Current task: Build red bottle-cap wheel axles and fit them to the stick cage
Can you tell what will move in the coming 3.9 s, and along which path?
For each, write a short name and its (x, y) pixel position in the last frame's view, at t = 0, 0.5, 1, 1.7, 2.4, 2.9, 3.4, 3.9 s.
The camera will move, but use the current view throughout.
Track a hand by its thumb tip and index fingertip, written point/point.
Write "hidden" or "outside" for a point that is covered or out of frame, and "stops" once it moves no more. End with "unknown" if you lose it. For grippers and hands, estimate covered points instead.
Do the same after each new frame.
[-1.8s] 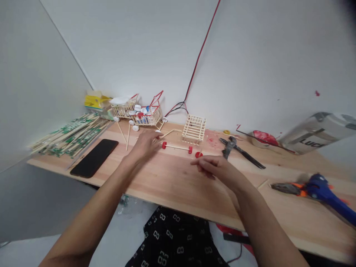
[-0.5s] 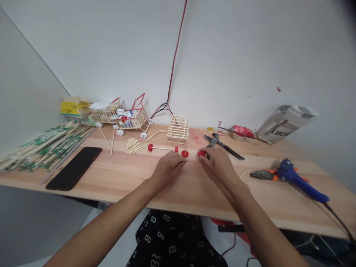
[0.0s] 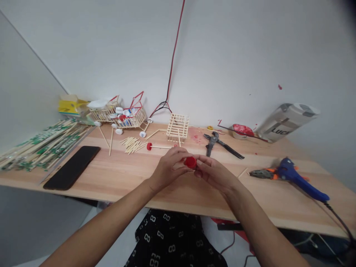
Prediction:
loose red bottle cap: (190, 162) (188, 159) (180, 150) (181, 150) (162, 137) (154, 135) stops
stick with one red cap wheel: (180, 142) (180, 142) (180, 142) (180, 142) (180, 142) (180, 142) (178, 153) (187, 149)
left hand: (193, 169)/(194, 157) (189, 166)/(190, 155) (181, 155)/(185, 151) (182, 156)/(183, 151) (161, 139)/(165, 137) (154, 136)/(157, 137) (156, 137)/(158, 138) (158, 138)/(159, 138)
right hand: (195, 161)/(189, 160) (193, 163)/(191, 167) (198, 157)/(194, 153) (191, 158)/(189, 159) (199, 155)/(197, 161) (200, 146)/(198, 147) (180, 146)/(182, 150) (190, 144)/(192, 148)

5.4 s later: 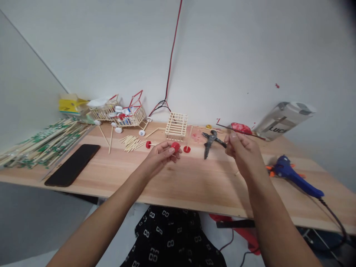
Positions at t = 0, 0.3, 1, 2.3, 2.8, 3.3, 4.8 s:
loose red bottle cap: (176, 147) (177, 150) (196, 153) (199, 156) (201, 156) stops
left hand: (175, 149)/(178, 148) (175, 152)/(182, 150) (193, 150)/(204, 156) (201, 162)/(202, 154) (203, 158)/(202, 155) (201, 157)/(204, 157) (201, 155)/(198, 155)
right hand: (230, 133)/(227, 142) (265, 162)/(255, 171) (202, 159)/(198, 147) (203, 156)/(201, 157) (204, 159)/(205, 163) (205, 161)/(205, 164) (206, 156)/(206, 168)

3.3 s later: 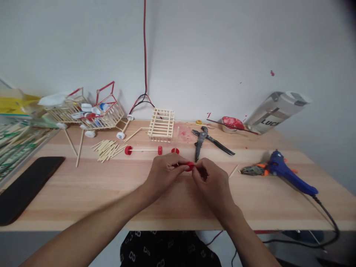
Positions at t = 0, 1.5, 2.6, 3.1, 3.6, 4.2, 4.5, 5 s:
loose red bottle cap: (190, 165) (191, 166) (188, 163) (188, 163) (186, 159) (183, 156) (183, 158) (186, 163)
blue hot glue gun: (279, 165) (279, 165) (279, 165) (281, 166) (321, 152) (249, 150) (239, 165) (228, 169)
left hand: (190, 166)/(193, 165) (190, 164)/(187, 162) (193, 171)/(191, 159) (192, 172)/(189, 160) (191, 168)/(189, 153) (187, 166)/(187, 151) (188, 167)/(187, 154) (190, 170)/(191, 159)
right hand: (195, 169)/(195, 172) (196, 164)/(196, 179) (287, 173)/(290, 166) (287, 176)/(293, 172) (304, 165)/(295, 169) (236, 165)/(225, 160) (229, 182)/(223, 182) (224, 186)/(223, 189)

